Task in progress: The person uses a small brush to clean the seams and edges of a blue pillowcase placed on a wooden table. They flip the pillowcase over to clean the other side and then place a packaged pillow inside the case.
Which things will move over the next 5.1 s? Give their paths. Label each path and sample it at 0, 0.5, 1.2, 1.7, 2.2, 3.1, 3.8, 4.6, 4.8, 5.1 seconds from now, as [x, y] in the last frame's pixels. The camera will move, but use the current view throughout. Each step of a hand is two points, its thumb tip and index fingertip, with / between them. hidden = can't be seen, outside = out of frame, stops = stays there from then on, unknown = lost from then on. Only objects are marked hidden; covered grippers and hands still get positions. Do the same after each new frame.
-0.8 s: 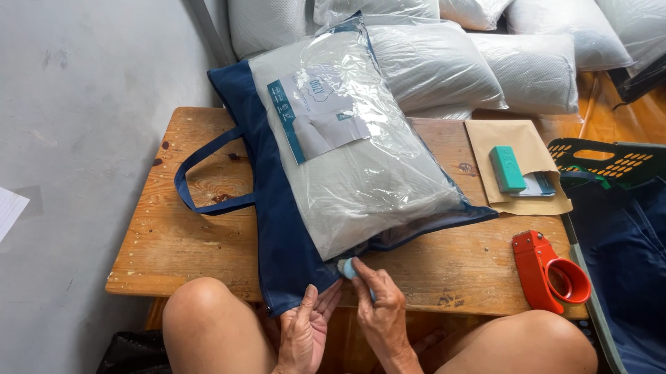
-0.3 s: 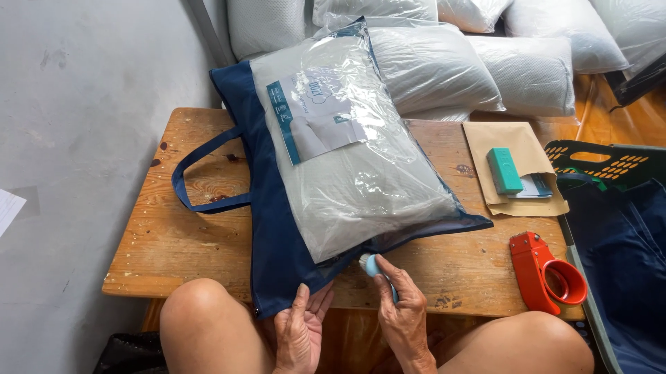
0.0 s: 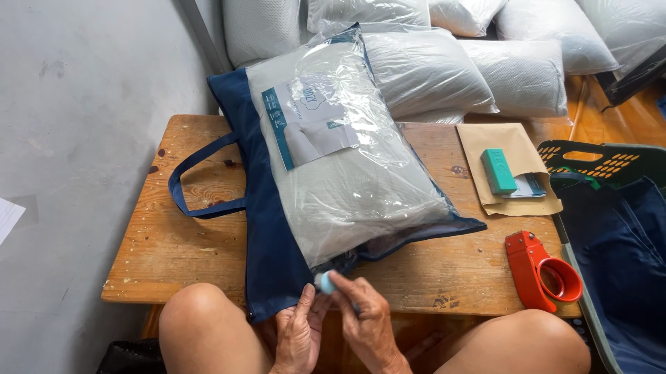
pillow in a blue and clear carry case: [326, 169] [324, 173] [320, 172] [315, 173] [318, 173] [315, 175] [309, 174] [312, 175] stops
small light blue brush: [330, 285] [374, 270] [333, 283] [354, 272] [368, 273] [370, 276] [394, 279] [412, 285] [384, 292] [399, 290]
left hand: [310, 287]/[326, 288] [303, 284]/[321, 278] [305, 282]/[324, 288] [307, 278]/[310, 259] [308, 276]/[328, 269] [325, 272]/[340, 268] [322, 278]/[341, 268] [342, 277]/[361, 268] [367, 274]/[374, 279] [369, 279]/[385, 280]
right hand: [339, 292]/[336, 270] [373, 279]/[373, 257] [339, 291]/[338, 271] [354, 282]/[353, 262] [365, 282]/[367, 260] [368, 285]/[370, 265] [391, 289]/[394, 270] [407, 293]/[411, 274] [386, 301]/[390, 279] [400, 302]/[405, 281]

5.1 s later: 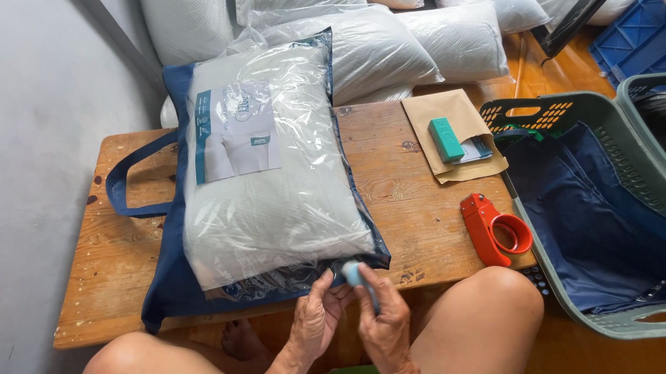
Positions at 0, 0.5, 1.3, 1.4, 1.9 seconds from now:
small light blue brush: [357, 278] [377, 288] [379, 272] [382, 303] [466, 141]
left hand: [329, 273]/[346, 270] [360, 273]/[369, 273] [356, 278]/[366, 270] [352, 278]/[358, 268] [326, 272]/[331, 280]
right hand: [359, 289]/[361, 268] [383, 295]/[386, 276] [383, 286]/[383, 263] [386, 309]/[382, 288] [468, 153]/[472, 145]

